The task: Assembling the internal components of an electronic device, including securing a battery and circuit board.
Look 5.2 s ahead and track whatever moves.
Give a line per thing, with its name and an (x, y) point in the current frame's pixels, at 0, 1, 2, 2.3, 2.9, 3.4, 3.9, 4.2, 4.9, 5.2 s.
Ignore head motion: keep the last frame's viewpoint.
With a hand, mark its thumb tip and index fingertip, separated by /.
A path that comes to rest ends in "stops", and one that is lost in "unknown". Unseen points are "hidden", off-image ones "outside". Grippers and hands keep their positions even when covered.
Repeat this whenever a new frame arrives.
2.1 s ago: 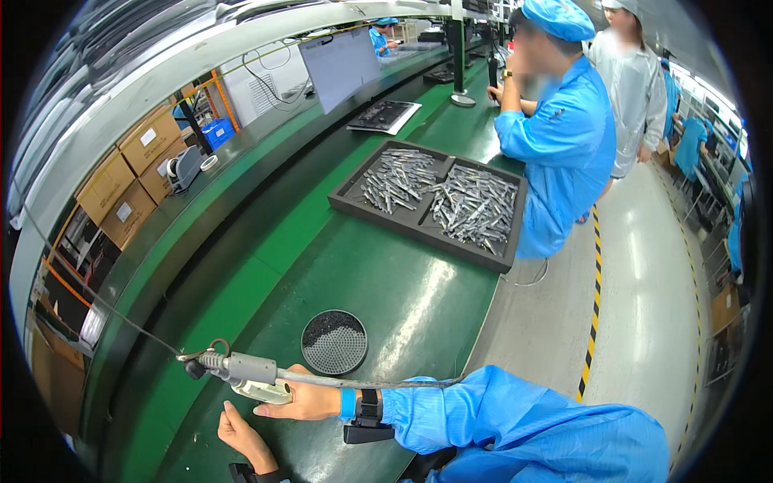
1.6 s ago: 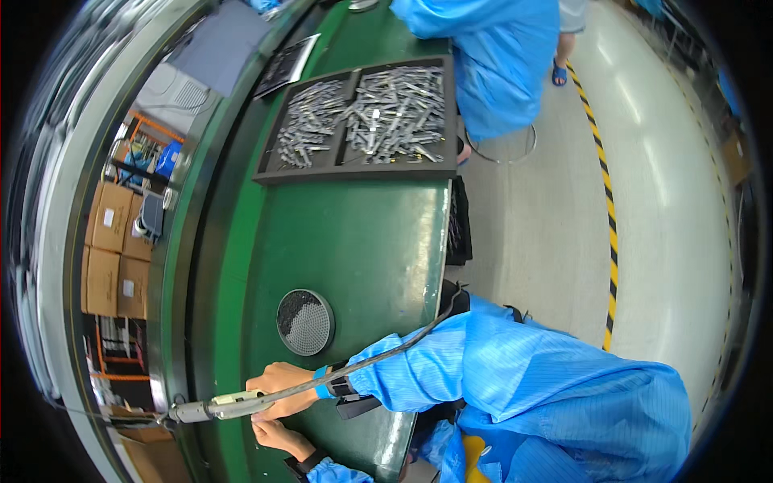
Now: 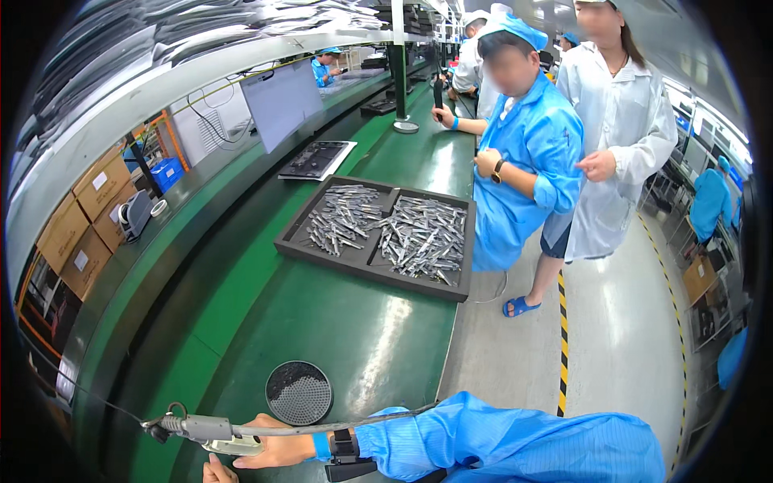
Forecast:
cream electric screwdriver with gray cable: (233, 444) (232, 443) (235, 445) (236, 445) (240, 429) (384, 390) (467, 203) (446, 210) (451, 210) (426, 182)
right hand: (240, 460)/(230, 438) (238, 465)/(225, 441) (241, 465)/(228, 443) (240, 466)/(230, 445) (243, 451)/(235, 434) (361, 420)/(351, 400) (443, 217)/(446, 224) (420, 221)/(426, 231) (430, 224)/(428, 227) (414, 210)/(406, 207)

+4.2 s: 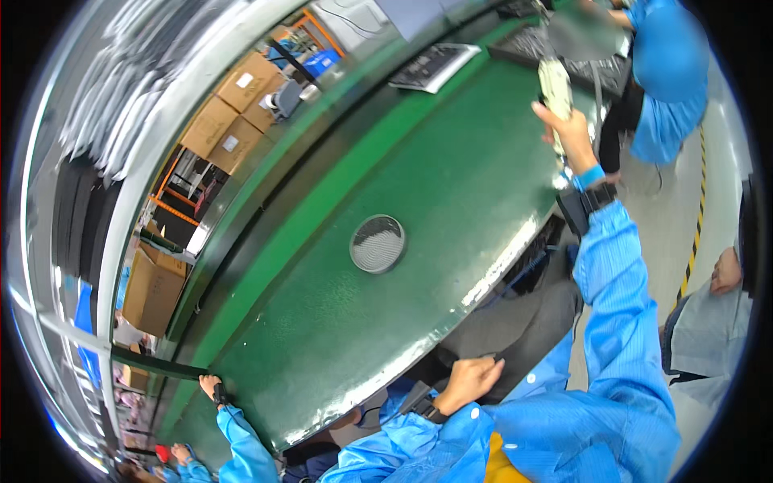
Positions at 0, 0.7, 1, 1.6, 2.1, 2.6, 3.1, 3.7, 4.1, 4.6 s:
cream electric screwdriver with gray cable: (556, 92) (565, 94) (547, 64) (537, 73) (530, 87) (527, 91) (496, 93) (470, 89) (526, 100) (578, 117)
round gray screw tray: (377, 244) (377, 244) (377, 244) (377, 244) (365, 247) (365, 247) (365, 248) (343, 245) (363, 245) (377, 237)
left hand: (503, 364)/(486, 375) (473, 397)/(468, 402) (525, 356)/(518, 363) (593, 287)/(586, 282) (379, 257)/(325, 252) (379, 252)/(322, 259) (377, 252)/(323, 258) (353, 251)/(306, 255) (371, 247)/(315, 255) (390, 239)/(329, 251)
right hand: (535, 102)/(544, 116) (543, 107)/(547, 112) (534, 92)/(530, 90) (541, 113)/(537, 99) (568, 143)/(560, 123) (583, 180)/(577, 170) (518, 305)/(503, 280) (489, 314)/(483, 301) (525, 402)/(511, 387) (480, 374)/(470, 369)

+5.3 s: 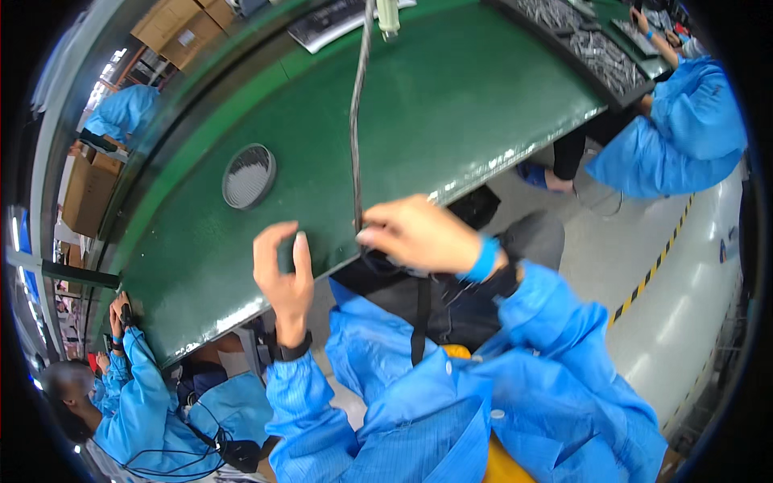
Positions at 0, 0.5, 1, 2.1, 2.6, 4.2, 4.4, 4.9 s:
cream electric screwdriver with gray cable: (388, 12) hidden hidden (488, 7) (488, 7) (488, 7) outside outside
left hand: (297, 238)/(291, 227) (325, 212)/(311, 199) (336, 190)/(315, 183) (283, 204)/(270, 205) (283, 192)/(270, 192) (431, 318)/(434, 318) (430, 308)/(429, 310) (444, 270)/(442, 270)
right hand: (366, 239)/(374, 229) (553, 142)/(545, 152) (563, 92)/(555, 87) (577, 62)/(566, 68) (574, 55)/(563, 61) (507, 46)/(527, 23) (469, 14)/(479, 0) outside/(488, 6)

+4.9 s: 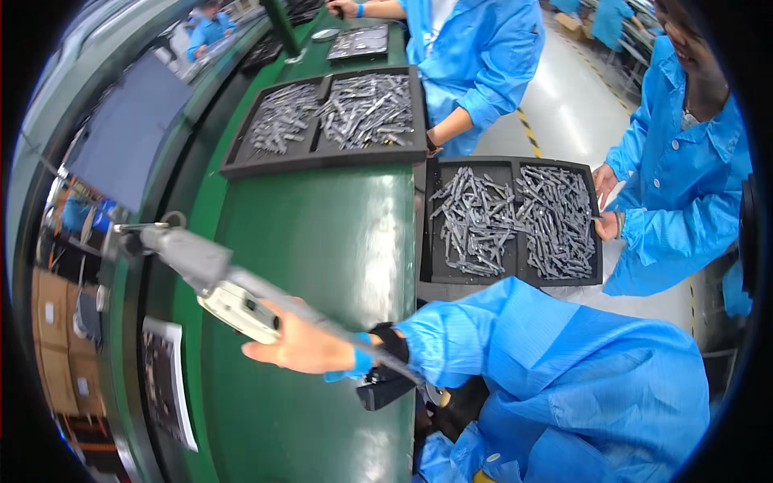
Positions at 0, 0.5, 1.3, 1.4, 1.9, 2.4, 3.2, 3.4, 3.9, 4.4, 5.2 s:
cream electric screwdriver with gray cable: (242, 312) outside (177, 383) (173, 353) (212, 350) outside (321, 141) (331, 216) (476, 216) (354, 237) (354, 237)
open laptop chassis on white foam sheet: (168, 382) (168, 382) (168, 382) (168, 382) (168, 382) (168, 382) (168, 382) (168, 382) (180, 450) (179, 435) (173, 470)
left hand: (396, 362)/(395, 362) (431, 420)/(427, 416) (470, 482)/outside (469, 481)/(474, 482) (464, 477)/(468, 480) (469, 477)/(475, 480) outside outside outside (188, 482)/outside outside

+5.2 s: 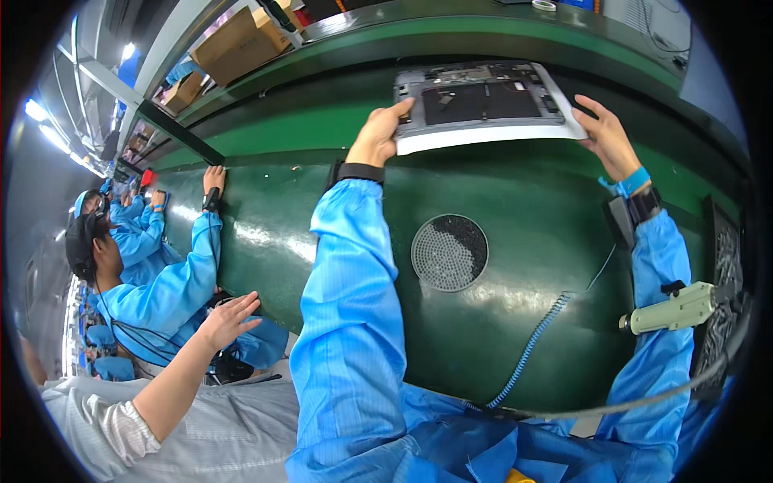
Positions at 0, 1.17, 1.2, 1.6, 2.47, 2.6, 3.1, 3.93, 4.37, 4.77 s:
cream electric screwdriver with gray cable: (672, 310) (672, 310) (672, 310) (672, 310) hidden hidden hidden (734, 220) (726, 233) (715, 248)
round gray screw tray: (449, 252) (624, 232) (631, 232) (683, 260) (679, 241) stops
open laptop chassis on white foam sheet: (483, 105) (474, 136) (474, 140) (509, 159) (559, 202) stops
left hand: (408, 98)/(415, 105) (354, 139)/(364, 153) (357, 140)/(367, 154) (386, 145)/(399, 158) (383, 371)/(377, 360) (417, 381)/(406, 359) (485, 344)/(495, 321) (383, 252)/(391, 243) (363, 230)/(369, 225) (484, 345)/(489, 334)
right hand: (575, 111)/(573, 101) (626, 275)/(658, 208) (636, 277)/(667, 213) (695, 256)/(710, 212) unknown

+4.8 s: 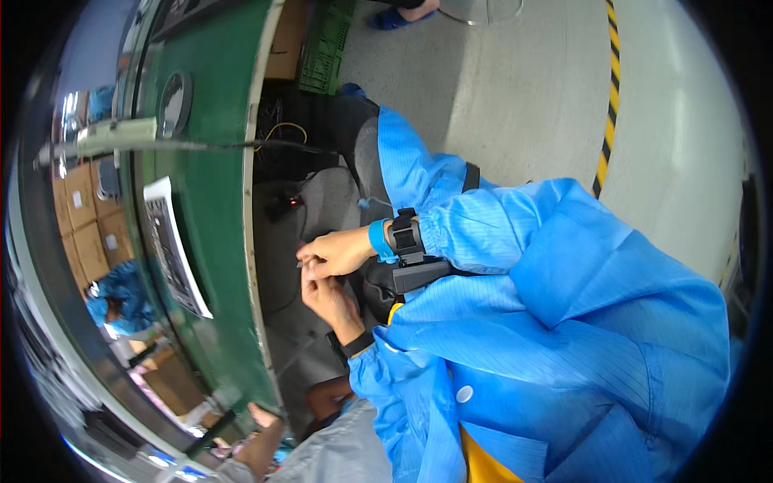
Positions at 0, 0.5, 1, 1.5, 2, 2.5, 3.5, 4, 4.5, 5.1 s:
left hand: (311, 266)/(311, 254) (282, 220)/(272, 215) (274, 178)/(251, 171) (261, 163)/(254, 151) (264, 165)/(260, 149) (260, 169)/(254, 155) (326, 305)/(320, 301) (322, 321)/(320, 318) (327, 302)/(322, 298) (340, 268)/(337, 260)
right hand: (307, 270)/(308, 263) (281, 213)/(292, 219) (274, 175)/(281, 181) (277, 168)/(277, 168) (277, 163)/(277, 164) (275, 164)/(273, 166) (298, 125)/(302, 120) (311, 46)/(306, 43) (334, 59)/(334, 49) (358, 10)/(360, 2)

